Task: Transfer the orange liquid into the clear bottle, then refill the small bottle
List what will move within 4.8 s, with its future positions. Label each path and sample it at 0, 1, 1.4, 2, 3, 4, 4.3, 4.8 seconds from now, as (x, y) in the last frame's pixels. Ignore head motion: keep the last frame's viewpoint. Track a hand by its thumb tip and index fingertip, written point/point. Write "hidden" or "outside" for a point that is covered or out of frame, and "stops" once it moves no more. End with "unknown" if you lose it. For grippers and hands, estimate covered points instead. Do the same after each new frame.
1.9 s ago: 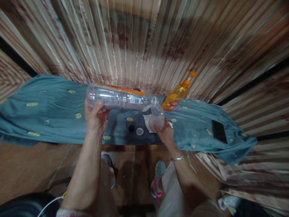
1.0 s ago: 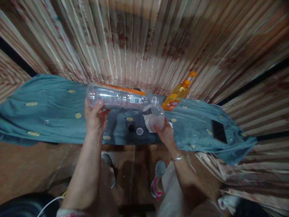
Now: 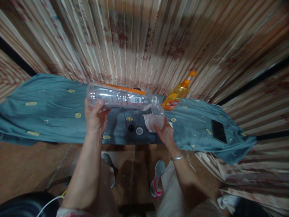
left hand: (105, 101)/(97, 96) (105, 100)/(97, 97) (105, 101)/(97, 96) (105, 101)/(99, 99) (106, 102)/(98, 97) (106, 101)/(98, 97) (107, 101)/(99, 97) (111, 103)/(102, 99)

